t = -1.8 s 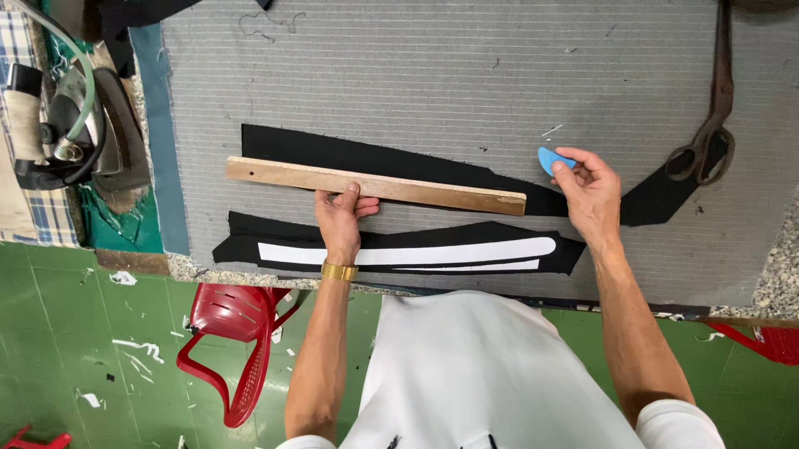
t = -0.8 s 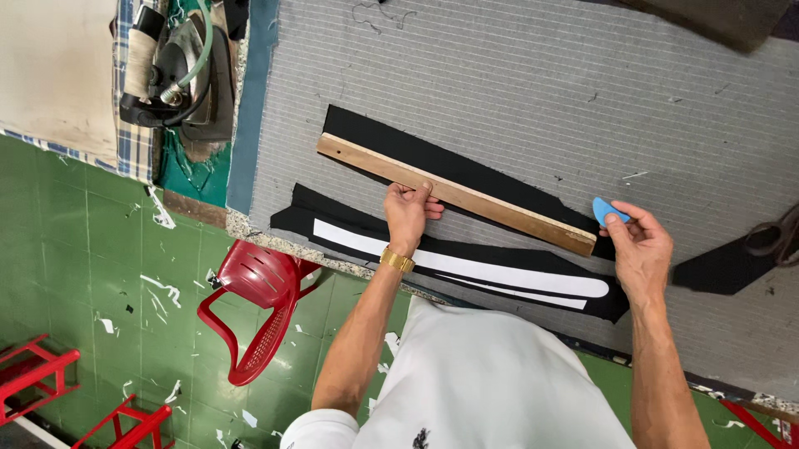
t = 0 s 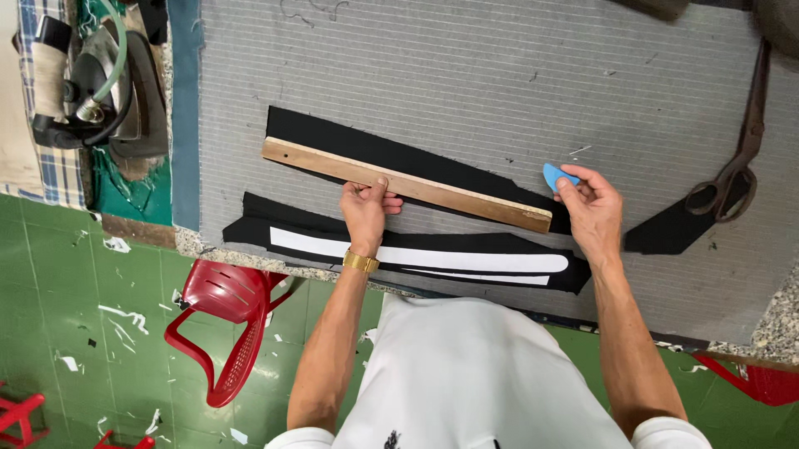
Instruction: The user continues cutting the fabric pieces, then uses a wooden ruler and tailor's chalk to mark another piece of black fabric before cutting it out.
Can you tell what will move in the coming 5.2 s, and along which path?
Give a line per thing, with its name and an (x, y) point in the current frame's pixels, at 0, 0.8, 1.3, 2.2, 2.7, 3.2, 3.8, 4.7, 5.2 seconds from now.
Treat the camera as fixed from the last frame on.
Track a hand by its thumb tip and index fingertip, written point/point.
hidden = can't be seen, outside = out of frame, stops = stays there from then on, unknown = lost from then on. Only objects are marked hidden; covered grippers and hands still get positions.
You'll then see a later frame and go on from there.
wooden ruler: (406, 186) (410, 185) (393, 184) (401, 180) (440, 120) (501, 100) stops
blue tailor's chalk: (558, 177) (482, 149) (306, 140) (497, 192) (669, 141) stops
large tailor's scissors: (749, 143) (749, 143) (749, 143) (749, 143) (749, 143) (749, 143) (774, 161) (674, 289) (636, 248)
left hand: (381, 180)/(374, 185) (385, 178)/(379, 183) (383, 180)/(376, 185) (385, 178)/(372, 187) (414, 117)/(411, 128) (431, 234)/(434, 229) (454, 247)/(454, 241) (514, 253)/(518, 252) (536, 234)/(543, 241)
right hand: (561, 184)/(565, 167) (484, 153)/(483, 137) (308, 141)/(298, 132) (509, 202)/(494, 190) (674, 148)/(678, 136) (687, 219)/(694, 204) (719, 193)/(732, 183) (699, 311)/(667, 315) (668, 277)/(632, 259)

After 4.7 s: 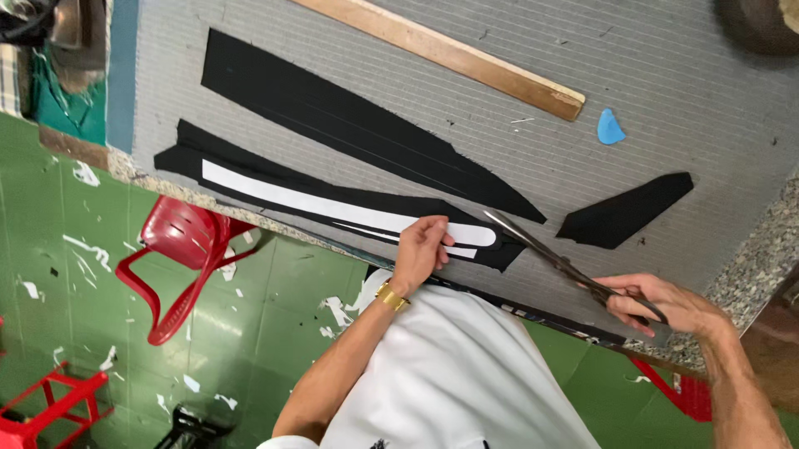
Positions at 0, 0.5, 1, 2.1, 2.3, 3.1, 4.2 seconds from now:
large tailor's scissors: (564, 266) (535, 219) (528, 212) (495, 204) (487, 203) (455, 194) (379, 169)
thin black fabric offcut: hidden hidden hidden hidden hidden (450, 195) (433, 189)
left hand: (442, 222)/(449, 223) (466, 205)/(474, 214) (461, 194)/(467, 206) (462, 194)/(467, 205) (461, 195)/(466, 206) (458, 204)/(464, 209) (460, 211)/(462, 217)
right hand: (606, 303)/(579, 304) (583, 265)/(557, 245) (580, 262)/(558, 240) (548, 245)/(537, 226) (542, 242)/(528, 226) (510, 231)/(509, 215) (439, 193)/(443, 188)

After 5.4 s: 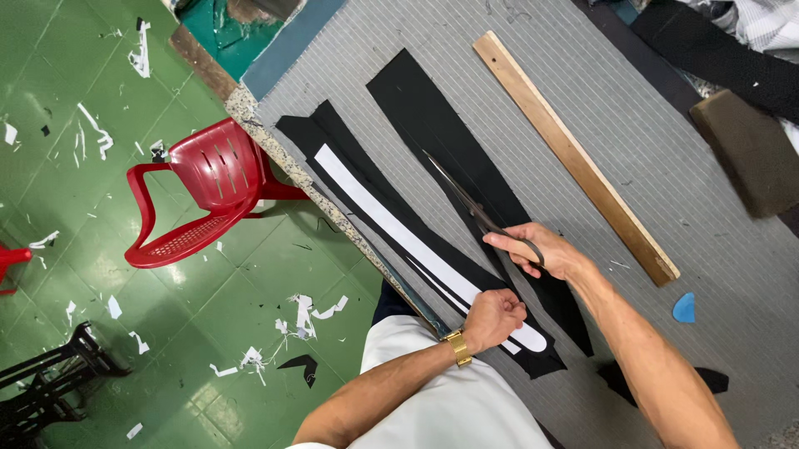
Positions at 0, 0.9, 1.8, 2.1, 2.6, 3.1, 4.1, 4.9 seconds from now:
large tailor's scissors: (478, 213) (441, 168) (409, 137) (416, 136) (556, 280) (523, 383) (509, 335) (534, 401)
thin black fabric offcut: (492, 256) (482, 241) (461, 217) (465, 216) (388, 116) stops
left hand: (525, 313)/(522, 319) (520, 312)/(519, 319) (518, 313)/(519, 319) (504, 294)/(505, 295) (470, 206)/(483, 191) (482, 236)/(503, 215) (483, 253)/(502, 233) (440, 197)/(448, 167)
right hand: (488, 237)/(491, 248) (449, 183)/(448, 202) (418, 156)/(421, 178) (421, 158)/(430, 168) (533, 323)/(536, 303) (509, 403)/(480, 401) (478, 349)/(480, 340) (520, 434)/(508, 403)

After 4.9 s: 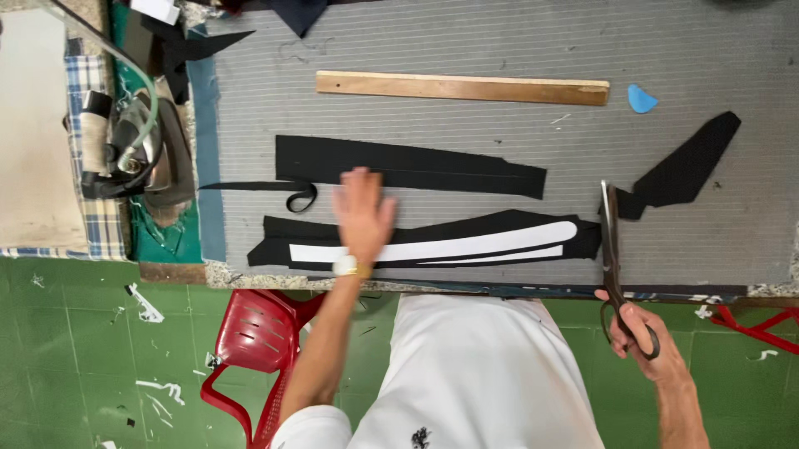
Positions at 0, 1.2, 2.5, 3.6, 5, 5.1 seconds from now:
large tailor's scissors: (612, 271) (615, 194) (641, 184) (619, 176) (563, 178) (563, 179)
left hand: (393, 199)/(378, 176) (487, 197)/(483, 181) (538, 216)/(530, 193) stops
right hand: (623, 306)/(598, 292) (659, 210)/(638, 214) (683, 203)/(658, 207) (655, 197)/(639, 192) (593, 201)/(590, 186) (596, 203)/(592, 186)

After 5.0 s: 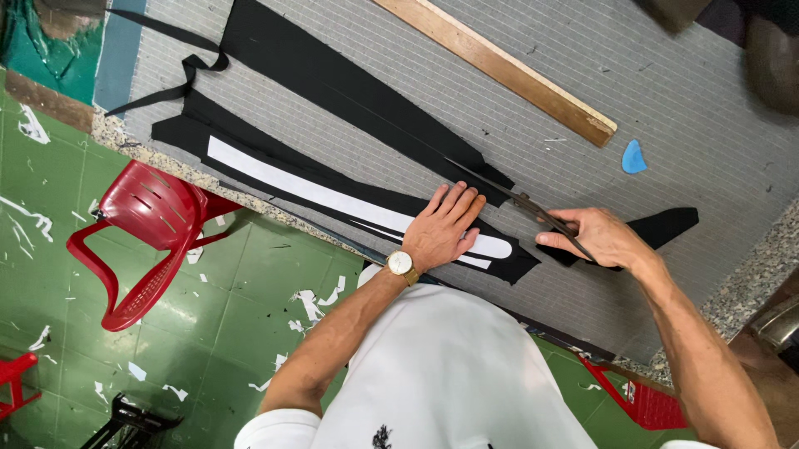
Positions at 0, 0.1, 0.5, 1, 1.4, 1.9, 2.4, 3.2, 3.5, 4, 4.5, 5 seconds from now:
large tailor's scissors: (522, 202) (522, 202) (510, 195) (499, 191) (476, 175) (472, 172) (446, 157) (419, 142) (412, 139) (390, 125) (359, 108) (339, 97)
right hand: (536, 238)/(541, 220) (537, 241)/(542, 220) (522, 232)/(525, 212) (512, 226)/(515, 213) (488, 209)/(493, 199) (485, 209)/(492, 199) (456, 193)/(466, 182) (433, 179)/(443, 170) (420, 172)/(435, 166) (403, 163)/(417, 154) (368, 141)/(390, 139) (350, 132)/(373, 132)

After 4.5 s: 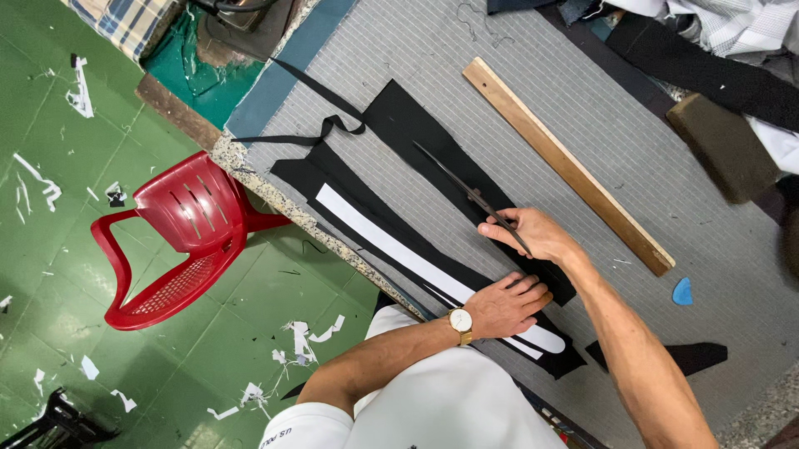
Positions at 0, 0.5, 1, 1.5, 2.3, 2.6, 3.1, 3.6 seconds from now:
large tailor's scissors: (476, 197) (462, 184) (451, 174) (425, 152) (646, 184) (650, 187) (647, 186) (667, 215)
long tapered black fabric piece: (469, 178) (469, 178) (469, 178) (469, 178) (492, 197) (488, 187) stops
straight black fabric strip: hidden hidden hidden hidden (475, 210) (482, 219) (450, 271) (455, 266)
left hand: (539, 320)/(550, 296) (539, 319)/(549, 298) (539, 318)/(549, 297) (534, 320)/(547, 294) (478, 183)/(486, 166) (474, 218)/(478, 208) (432, 291)/(450, 264) (429, 284)/(437, 259)
right hand: (482, 229)/(491, 227) (469, 218)/(479, 219) (455, 208)/(467, 210) (425, 181)/(440, 188) (634, 221)/(646, 209) (638, 225)/(653, 208) (637, 231)/(658, 204) (634, 261)/(645, 244)

